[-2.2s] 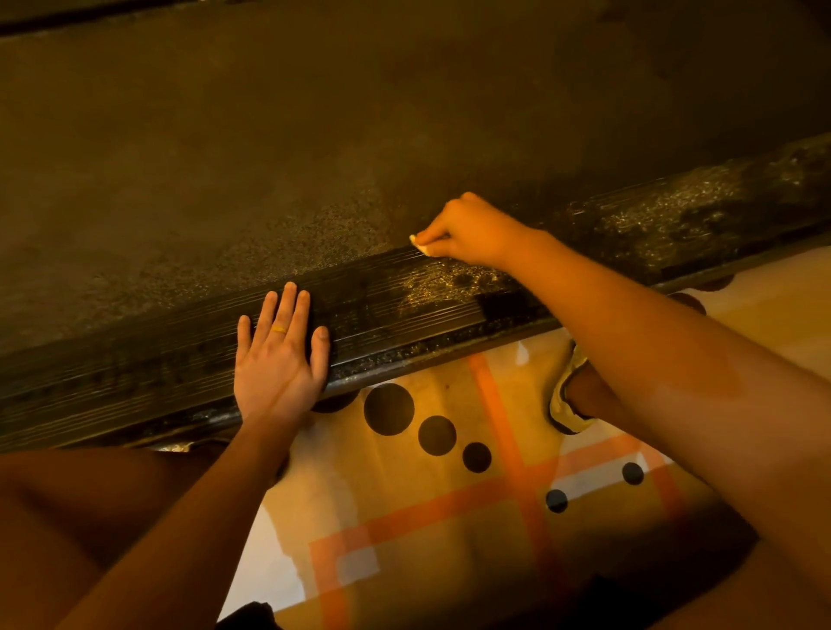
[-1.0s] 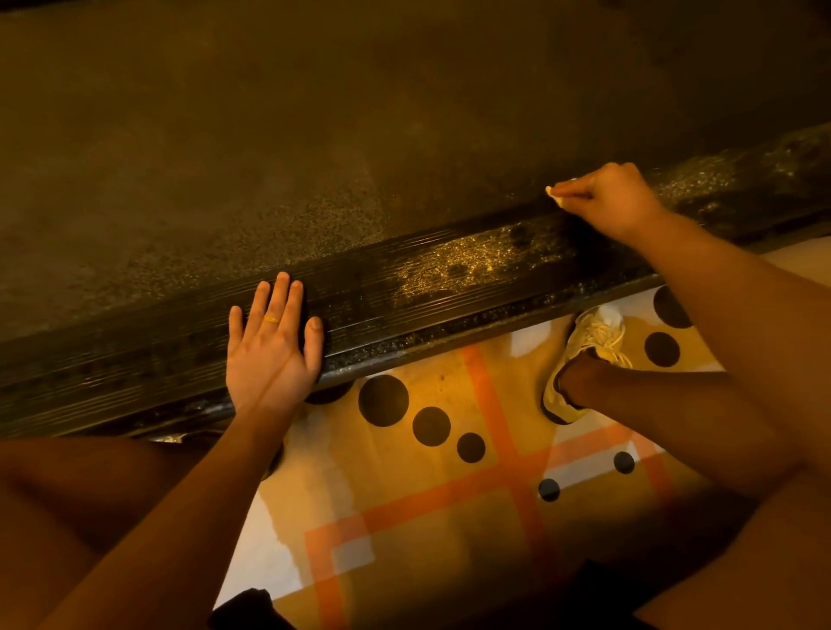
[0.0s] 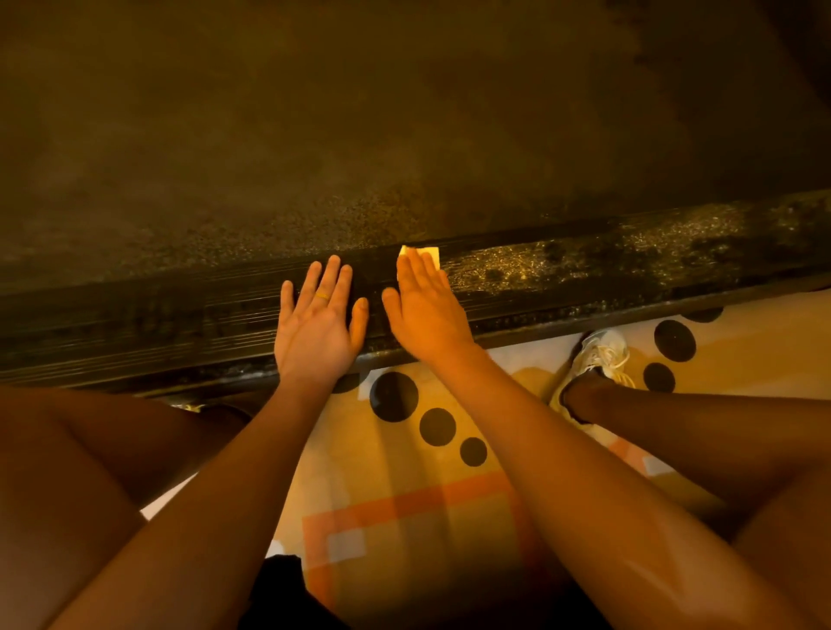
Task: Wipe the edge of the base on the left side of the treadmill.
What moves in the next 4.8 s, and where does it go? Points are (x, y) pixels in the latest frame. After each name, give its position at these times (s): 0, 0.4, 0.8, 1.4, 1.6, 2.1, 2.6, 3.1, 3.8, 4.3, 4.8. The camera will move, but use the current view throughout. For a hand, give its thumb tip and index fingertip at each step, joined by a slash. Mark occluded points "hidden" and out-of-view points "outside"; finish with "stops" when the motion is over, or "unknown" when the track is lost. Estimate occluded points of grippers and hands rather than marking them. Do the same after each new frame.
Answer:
small folded white wipe: (419, 258) (426, 284) (432, 293) (438, 287) (436, 257) (439, 263) (443, 261) (450, 263) (457, 275) (464, 274) (462, 266)
left hand: (358, 299)/(342, 266) (359, 299)/(343, 267) (358, 300)/(343, 268) (356, 298)/(344, 266) (356, 298)/(344, 264) (354, 299)/(343, 264) (352, 300)/(343, 265) (350, 301)/(341, 267) (357, 299)/(343, 266) (358, 298)/(343, 265) (402, 288)/(384, 256)
right hand: (389, 291)/(407, 254) (399, 318)/(415, 278) (401, 331)/(420, 287) (406, 322)/(426, 279) (404, 289)/(424, 249) (410, 296)/(426, 257) (413, 295)/(433, 256) (418, 299)/(439, 260) (426, 305)/(446, 264) (436, 303)/(453, 268) (438, 294)/(450, 262)

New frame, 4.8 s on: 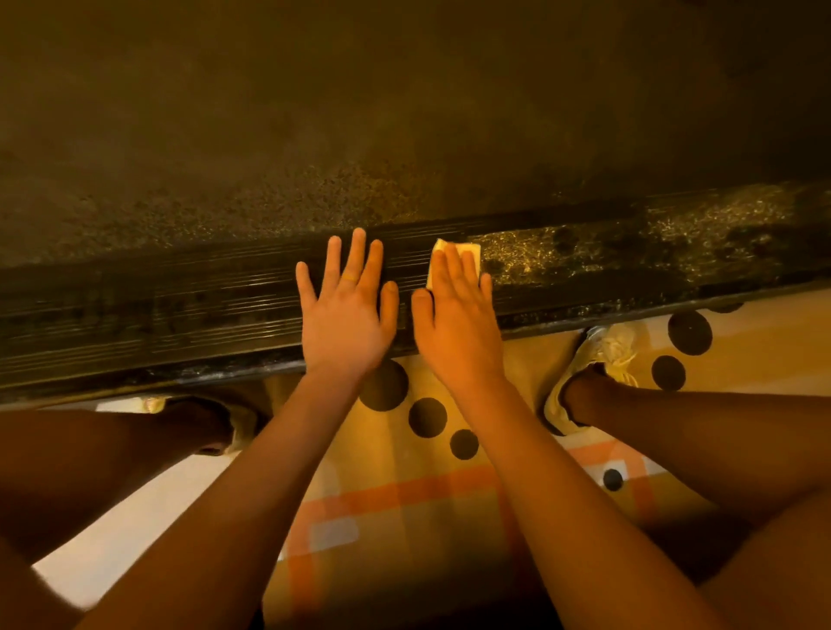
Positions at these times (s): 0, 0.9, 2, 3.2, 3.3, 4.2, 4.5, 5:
small folded white wipe: (456, 256) (467, 286) (477, 292) (476, 246) (476, 223) (492, 257) (503, 267) (508, 274)
left hand: (384, 281)/(365, 240) (402, 276)/(383, 233) (412, 278)/(383, 240) stops
right hand: (425, 289)/(443, 249) (438, 322)/(454, 275) (453, 333)/(459, 283) (451, 277)/(461, 231) (449, 257)/(460, 213) (459, 307)/(481, 251) (466, 315)/(489, 258) (473, 316)/(494, 264)

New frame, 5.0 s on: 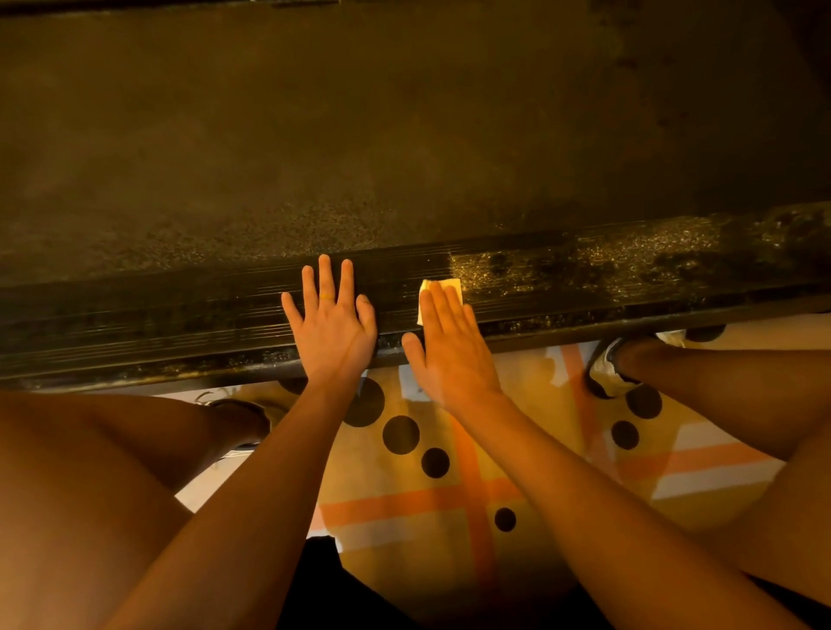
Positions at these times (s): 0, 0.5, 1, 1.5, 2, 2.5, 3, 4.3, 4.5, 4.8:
small folded white wipe: (441, 291) (446, 294) (454, 288) (453, 278) (454, 266) (460, 265) (462, 256) (473, 275) (472, 272) (479, 286)
left hand: (356, 296)/(339, 263) (356, 295)/(340, 263) (356, 295)/(340, 263) (357, 294)/(339, 262) (358, 295)/(341, 263) (358, 295)/(341, 264) (357, 296)/(340, 264) (359, 295)/(341, 263) (373, 291)/(357, 260) (425, 276)/(408, 245)
right hand: (409, 327)/(432, 284) (418, 332)/(437, 288) (423, 321)/(444, 277) (424, 311)/(445, 268) (426, 294)/(445, 254) (431, 296)/(452, 256) (435, 282)/(453, 246) (457, 306)/(461, 264) (474, 309)/(455, 262) (480, 322)/(467, 272)

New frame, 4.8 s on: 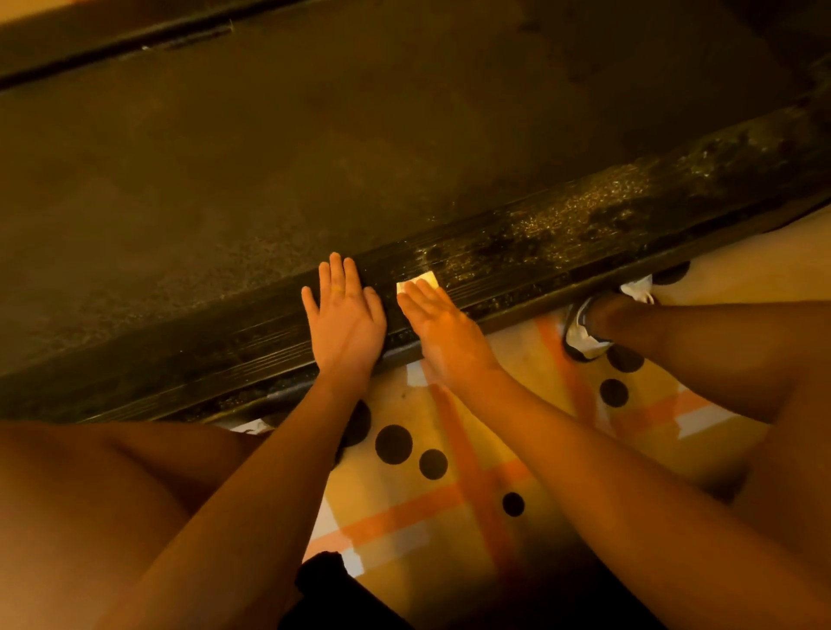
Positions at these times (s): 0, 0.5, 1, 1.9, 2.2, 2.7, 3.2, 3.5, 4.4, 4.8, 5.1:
small folded white wipe: (418, 284) (419, 275) (424, 275) (435, 261) (434, 240) (440, 241) (448, 238) (469, 250) (476, 249) (465, 248) (495, 239)
left hand: (364, 287)/(342, 260) (369, 287)/(342, 259) (369, 287)/(343, 261) (371, 288)/(344, 260) (371, 289)/(345, 260) (372, 288)/(347, 259) (380, 279)/(353, 252) (381, 279)/(354, 253) (380, 281)/(354, 253) (381, 280)/(355, 252) (415, 270)/(395, 241)
right hand: (428, 320)/(403, 273) (427, 318)/(407, 264) (436, 327)/(415, 280) (451, 298)/(423, 252) (439, 277)/(420, 231) (413, 282)/(429, 240) (426, 282)/(436, 239) (456, 285)/(459, 247) (460, 288)/(462, 249) (447, 289)/(451, 247) (474, 261)/(478, 234)

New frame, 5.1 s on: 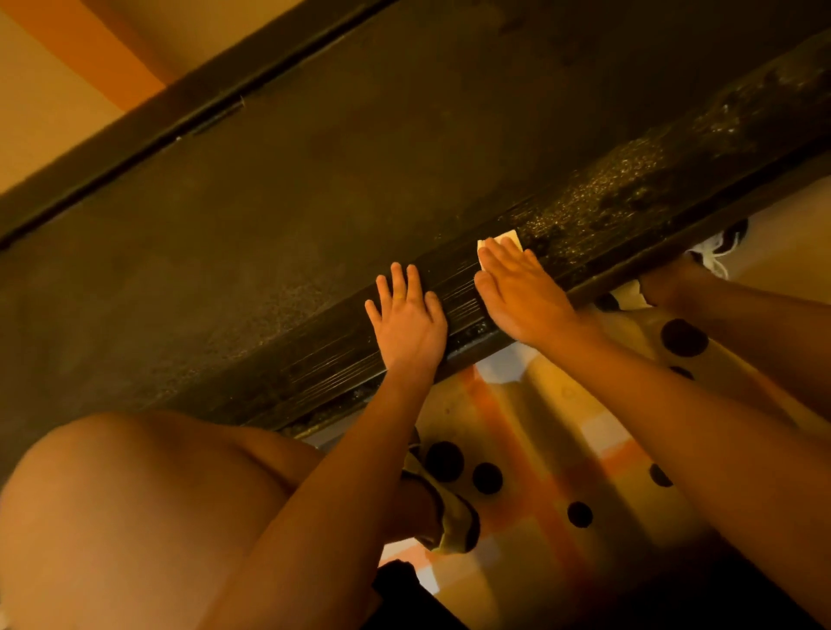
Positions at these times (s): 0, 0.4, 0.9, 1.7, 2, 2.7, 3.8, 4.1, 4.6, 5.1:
small folded white wipe: (500, 246) (529, 268) (550, 260) (597, 234) (685, 191) (634, 219) (484, 227) (546, 190) (609, 155) (482, 219)
right hand: (481, 272)/(483, 243) (530, 309)/(517, 280) (586, 302)/(543, 267) (608, 279)/(584, 232) (675, 259)/(675, 186) (631, 269)/(598, 228) (502, 225)/(484, 221) (564, 188)/(545, 184) (627, 155)/(604, 149) (482, 242)/(469, 219)

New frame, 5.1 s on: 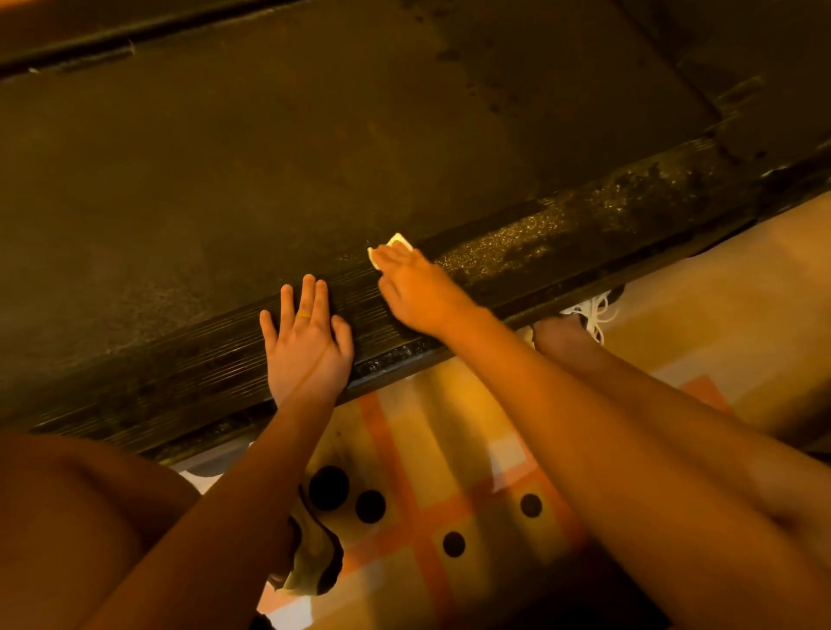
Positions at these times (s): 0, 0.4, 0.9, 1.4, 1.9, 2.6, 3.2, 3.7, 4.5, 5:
small folded white wipe: (391, 249) (408, 278) (425, 296) (433, 281) (432, 264) (437, 272) (452, 289) (463, 285) (441, 234) (453, 288)
left hand: (334, 317)/(316, 284) (336, 316)/(315, 283) (335, 316)/(315, 283) (335, 316)/(315, 284) (334, 317)/(316, 285) (336, 314)/(314, 283) (336, 316)/(316, 284) (398, 296)/(378, 263) (397, 296)/(380, 264) (394, 284)/(377, 264)
right hand: (388, 274)/(379, 245) (394, 321)/(396, 279) (406, 339)/(413, 294) (408, 328)/(421, 279) (402, 309)/(420, 261) (411, 322)/(427, 274) (424, 337)/(440, 288) (442, 325)/(452, 281) (415, 263)/(428, 228) (440, 329)/(441, 284)

